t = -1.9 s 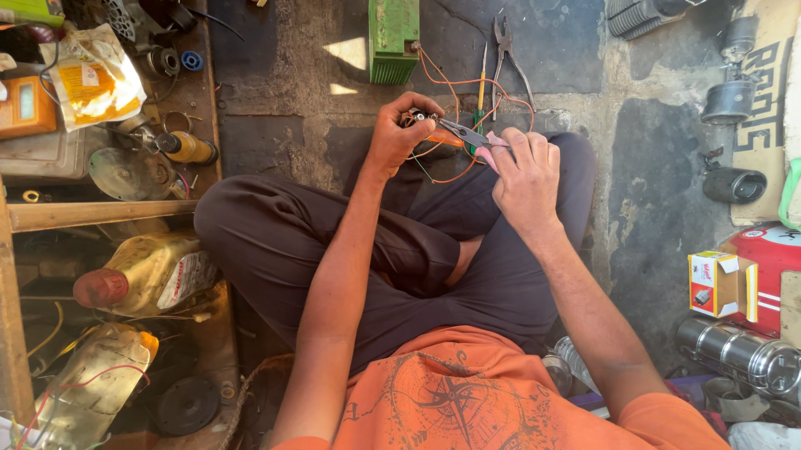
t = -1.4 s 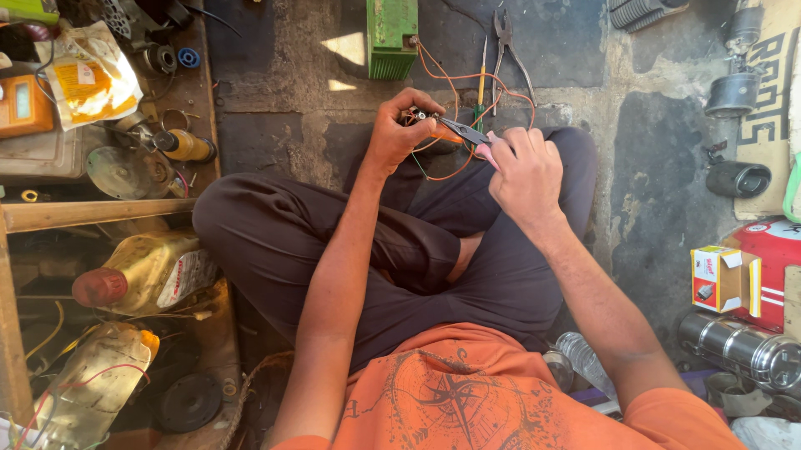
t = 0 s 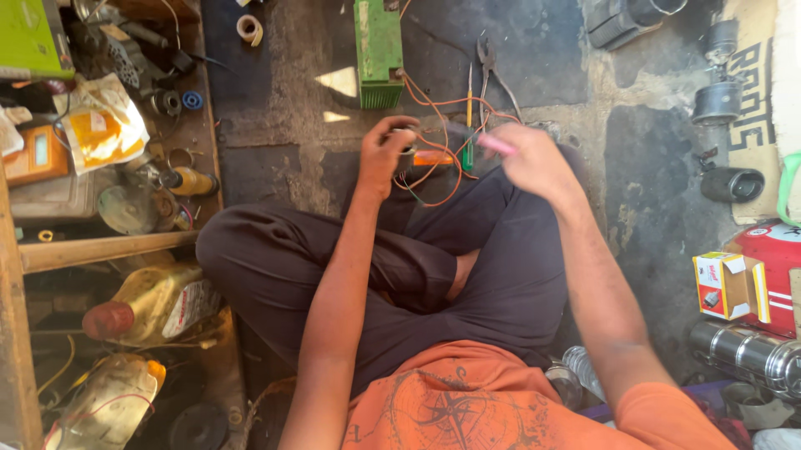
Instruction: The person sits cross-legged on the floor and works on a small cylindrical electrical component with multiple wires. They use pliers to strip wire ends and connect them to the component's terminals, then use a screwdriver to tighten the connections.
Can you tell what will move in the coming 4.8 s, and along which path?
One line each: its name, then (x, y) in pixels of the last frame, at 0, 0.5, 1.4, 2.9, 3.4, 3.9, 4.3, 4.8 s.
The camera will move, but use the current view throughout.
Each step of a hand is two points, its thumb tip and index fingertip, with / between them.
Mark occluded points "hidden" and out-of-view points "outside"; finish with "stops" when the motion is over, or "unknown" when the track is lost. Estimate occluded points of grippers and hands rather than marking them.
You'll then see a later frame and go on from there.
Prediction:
small cylindrical electrical component: (404, 141) (392, 118) (384, 126) (385, 133) (384, 128) (380, 129) (383, 130) (387, 133)
pink-handled needle-nose pliers: (484, 139) (510, 82) (476, 120) stops
long looped orange wire: (501, 112) (501, 112) (492, 90) (497, 99) (498, 97) (568, 89) (559, 69) (522, 48)
left hand: (408, 134)/(413, 122) (397, 113)/(398, 106) (386, 108)/(383, 110) (403, 128)/(395, 123) (407, 127)/(391, 116) (398, 130)/(385, 113) (404, 131)/(390, 117) (407, 140)/(394, 121)
right hand: (509, 152)/(490, 147) (513, 108)/(525, 90) (461, 123)/(462, 104) (525, 91)/(516, 81) (523, 106)/(528, 103) (639, 86)/(644, 78) (579, 99)/(604, 65) (494, 89)/(492, 80)

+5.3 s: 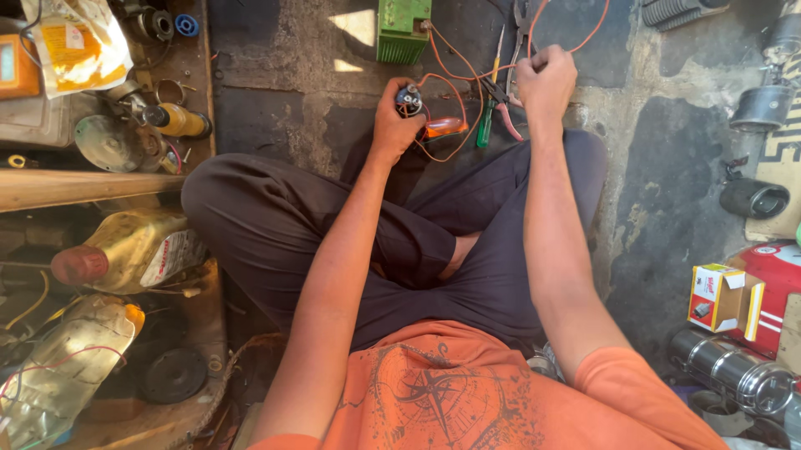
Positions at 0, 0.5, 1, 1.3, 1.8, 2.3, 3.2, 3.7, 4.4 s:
long looped orange wire: (588, 35) (565, 99) (554, 105) (543, 108) (544, 110) (542, 109) (541, 109) (545, 103) (545, 100)
left hand: (422, 117)/(415, 89) (425, 122)/(422, 97) (434, 123)/(423, 102) (433, 122)/(424, 101) (432, 121)/(422, 103) (428, 119)/(420, 97) (436, 116)/(426, 93) stops
right hand: (529, 57)/(539, 60) (454, 106)/(457, 100) (438, 120)/(440, 114) (435, 119)/(437, 114) (439, 121)/(440, 117) (439, 117)/(441, 113) (450, 104)/(447, 104) (439, 109)/(438, 110) (441, 107)/(440, 107)

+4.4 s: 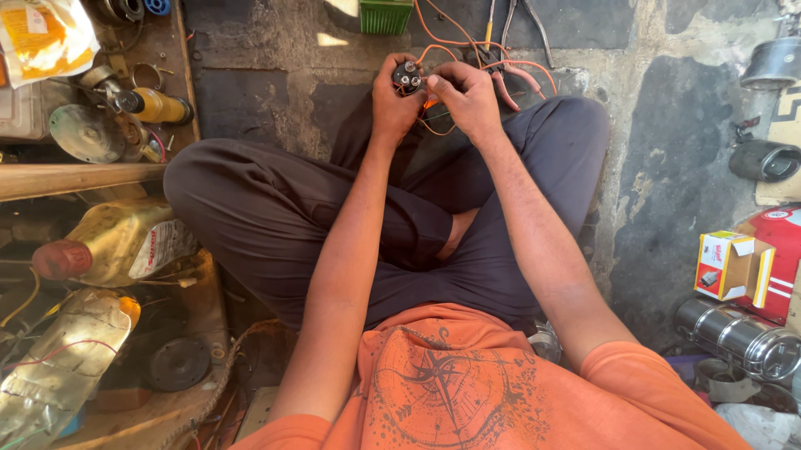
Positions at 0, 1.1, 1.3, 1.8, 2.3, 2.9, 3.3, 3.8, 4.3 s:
long looped orange wire: (542, 67) (545, 65) (544, 65) (544, 66) (543, 67) (559, 64) (561, 69) (548, 74) (546, 72)
right hand: (433, 79)/(432, 80) (430, 81)/(432, 81) (430, 83)/(431, 82) (433, 78)/(432, 80) (435, 76)/(434, 76) (454, 81)/(452, 81) (456, 85)/(455, 85) (435, 89)/(438, 90) (430, 91)/(436, 90)

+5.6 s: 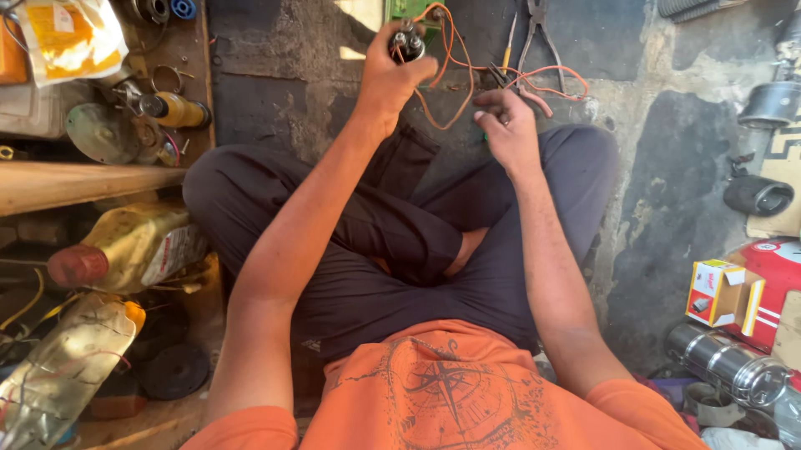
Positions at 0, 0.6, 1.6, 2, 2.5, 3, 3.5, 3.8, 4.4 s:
small cylindrical electrical component: (405, 45) (437, 117) (428, 133) (424, 131) (423, 131) (424, 132) (420, 128) (420, 125) (428, 130)
long looped orange wire: (578, 77) (568, 91) (544, 98) (536, 91) (551, 74) (541, 80) (541, 80) (539, 71) (528, 69)
left hand: (430, 66)/(421, 39) (463, 138)/(441, 104) (448, 148)/(418, 124) (448, 134)/(432, 109) (448, 135)/(431, 121) (442, 142)/(430, 122) (443, 132)/(422, 112) (442, 133)/(428, 109) (450, 134)/(433, 120)
right hand: (479, 117)/(479, 105) (465, 134)/(465, 127) (441, 132)/(442, 120) (431, 133)/(435, 120) (447, 139)/(473, 106) (456, 131)/(458, 123) (460, 137)/(459, 133) (451, 128)/(450, 123) (446, 128)/(447, 125)

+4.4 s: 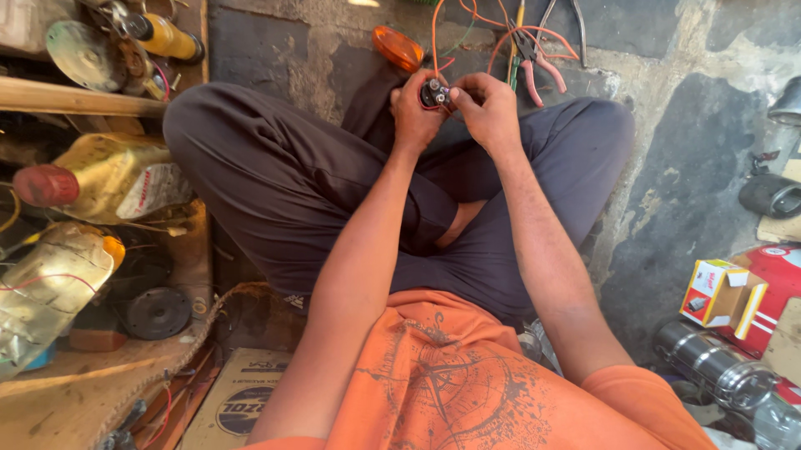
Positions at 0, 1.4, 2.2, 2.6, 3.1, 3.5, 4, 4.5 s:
long looped orange wire: (551, 34) (511, 42) (510, 42) (511, 35) (485, 38) (478, 43) stops
left hand: (457, 101)/(441, 83) (435, 123)/(440, 98) (437, 122)/(439, 98) stops

